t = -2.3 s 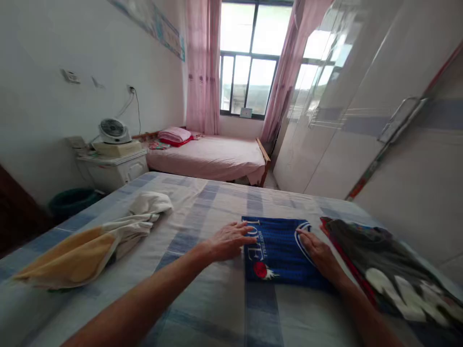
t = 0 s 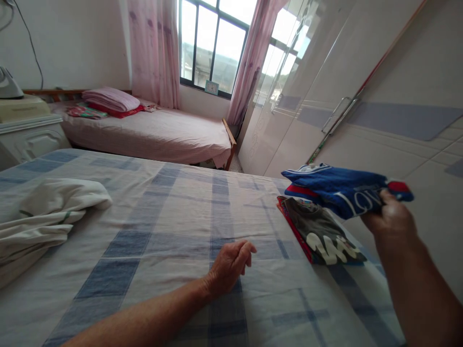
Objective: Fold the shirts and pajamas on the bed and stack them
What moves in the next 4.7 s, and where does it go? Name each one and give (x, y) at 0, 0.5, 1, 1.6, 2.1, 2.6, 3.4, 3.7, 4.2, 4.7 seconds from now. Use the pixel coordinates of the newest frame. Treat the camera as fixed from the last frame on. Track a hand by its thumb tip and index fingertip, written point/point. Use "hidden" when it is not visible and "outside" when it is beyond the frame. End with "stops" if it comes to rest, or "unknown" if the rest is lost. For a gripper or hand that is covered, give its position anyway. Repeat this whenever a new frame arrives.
blue shirt with LOVE print: (344, 190) (336, 213) (328, 237) stops
white smiley shirt with yellow and green sleeves: (43, 217) (43, 217) (43, 217) (43, 217) (43, 217) outside (218, 254) (226, 258) (227, 267) (202, 236)
left hand: (250, 243)/(257, 257) (254, 249)/(258, 266) (255, 250)/(258, 267) (247, 238)/(253, 252) (226, 227)/(229, 235) (44, 219)/(39, 222) (177, 218)/(181, 220) (170, 232)/(175, 232) (163, 232)/(167, 217) (110, 175)/(121, 175)

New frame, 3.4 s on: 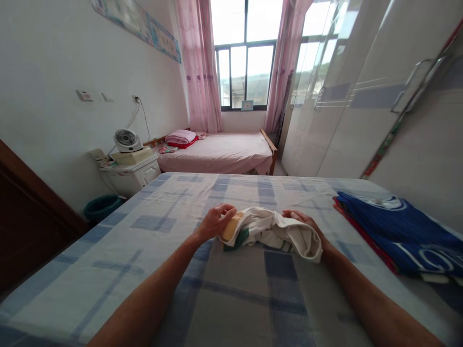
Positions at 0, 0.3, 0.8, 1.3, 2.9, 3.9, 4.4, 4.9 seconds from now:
white smiley shirt with yellow and green sleeves: (269, 231) (275, 229) (275, 227) (256, 209) (235, 246) (249, 249) (253, 250) (249, 252)
left hand: (235, 209)/(237, 213) (231, 219)/(234, 221) (227, 217)/(228, 209) (197, 180)/(200, 180) (198, 227)/(201, 227) (176, 238)/(183, 238) (185, 231)/(183, 236) (187, 219)/(190, 220)
right hand: (291, 213)/(283, 214) (302, 224)/(290, 220) unknown

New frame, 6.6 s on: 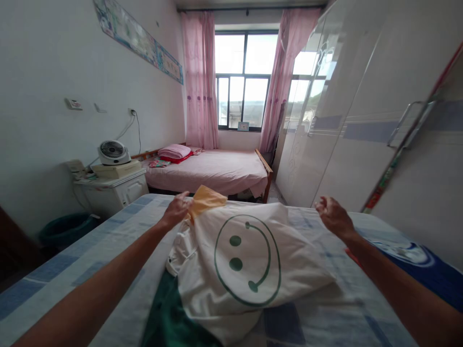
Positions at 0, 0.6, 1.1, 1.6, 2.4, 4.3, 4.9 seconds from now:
white smiley shirt with yellow and green sleeves: (242, 262) (234, 268) (235, 272) (250, 320) (238, 298) (240, 296) (243, 307)
left hand: (196, 198)/(192, 195) (179, 280)/(187, 287) (181, 338)/outside outside (173, 233)/(174, 236) (179, 241)/(179, 243) (180, 242)/(178, 244)
right hand: (318, 204)/(320, 200) (311, 239)/(307, 238) (308, 267)/(307, 255) (368, 313)/(357, 284) (303, 247)/(305, 249) (313, 251)/(306, 243) (329, 252)/(325, 240)

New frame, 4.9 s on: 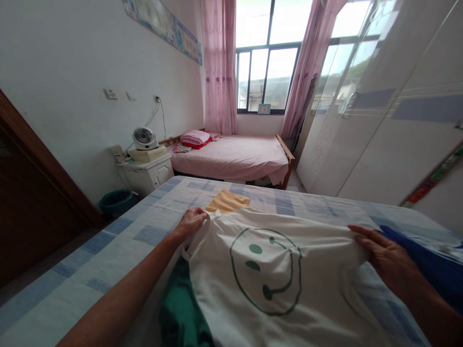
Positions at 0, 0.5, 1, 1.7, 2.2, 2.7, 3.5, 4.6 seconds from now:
white smiley shirt with yellow and green sleeves: (264, 273) (264, 275) (272, 189) (271, 233) (262, 237) (261, 239) (268, 201) (272, 223)
left hand: (210, 216)/(208, 218) (217, 218)/(213, 223) (213, 139)/(215, 141) (207, 219)/(199, 208) (192, 245)/(194, 224) (182, 257)/(187, 247) (193, 178)/(194, 178) (188, 225)/(195, 224)
right hand: (354, 238)/(350, 228) (357, 239)/(353, 230) (374, 163)/(374, 155) (348, 253)/(341, 243) (356, 256)/(349, 240) unknown

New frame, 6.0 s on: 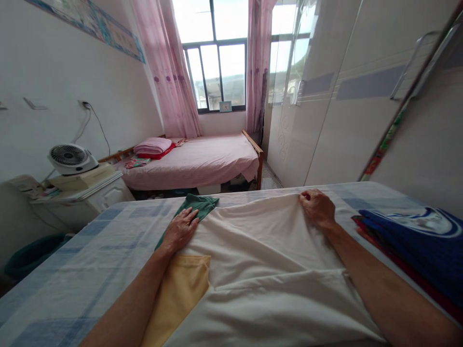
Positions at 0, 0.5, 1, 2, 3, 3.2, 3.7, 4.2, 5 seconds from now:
white smiley shirt with yellow and green sleeves: (260, 270) (257, 271) (256, 268) (258, 267) (241, 269) (251, 288) (253, 299) (250, 302) (249, 288)
left hand: (197, 219)/(199, 212) (196, 218)/(198, 211) (213, 223)/(212, 212) (212, 224)/(211, 212) (166, 215)/(169, 214) (147, 280)/(159, 265) (136, 282)/(144, 280) (125, 287)/(125, 297) (152, 243)/(160, 241)
right hand: (301, 197)/(299, 198) (298, 196)/(297, 193) (285, 208)/(281, 202) (306, 226)/(303, 214) (311, 204)/(307, 202) (328, 238)/(321, 234) (344, 246)/(338, 242) (348, 250)/(339, 246) (313, 229)/(310, 229)

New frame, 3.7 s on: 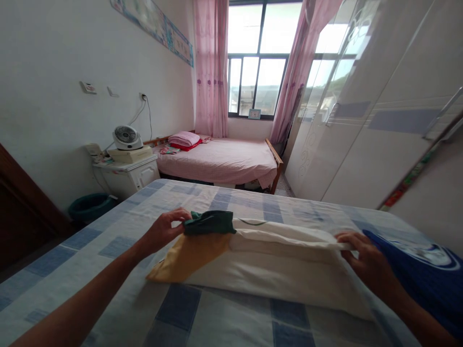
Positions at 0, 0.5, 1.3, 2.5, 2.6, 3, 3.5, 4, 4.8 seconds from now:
left hand: (190, 225)/(193, 226) (185, 225)/(184, 232) (192, 210)/(195, 211) (198, 242)/(201, 247) (198, 226)/(202, 228) (194, 237)/(198, 241) (205, 225)/(201, 212) (202, 227)/(201, 215) (187, 235)/(185, 239)
right hand: (339, 249)/(335, 245) (341, 251)/(335, 249) (316, 233)/(314, 234) (324, 255)/(321, 261) (326, 239)/(321, 242) (336, 270)/(323, 264) (324, 231)/(325, 236) (320, 255)/(317, 255) (320, 261)/(318, 262)

